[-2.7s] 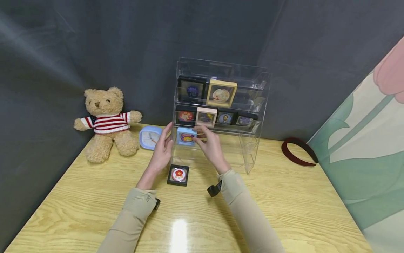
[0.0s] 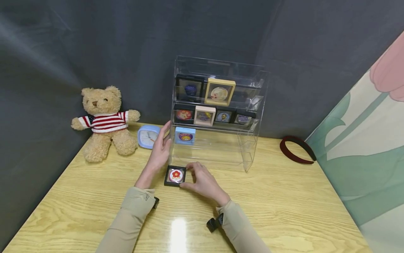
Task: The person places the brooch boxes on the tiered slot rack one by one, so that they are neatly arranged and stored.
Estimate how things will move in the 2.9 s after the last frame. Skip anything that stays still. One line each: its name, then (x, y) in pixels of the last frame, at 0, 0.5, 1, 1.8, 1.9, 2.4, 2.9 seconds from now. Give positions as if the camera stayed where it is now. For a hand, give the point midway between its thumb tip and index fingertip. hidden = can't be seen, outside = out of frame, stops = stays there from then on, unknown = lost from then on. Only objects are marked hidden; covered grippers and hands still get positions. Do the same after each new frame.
black brooch box with red flower brooch: (175, 176) (175, 176) (180, 175) (190, 167) (192, 165) (209, 138) (211, 131)
right hand: (188, 177) (187, 178) (190, 177) (203, 165) (206, 162) (224, 137) (225, 129)

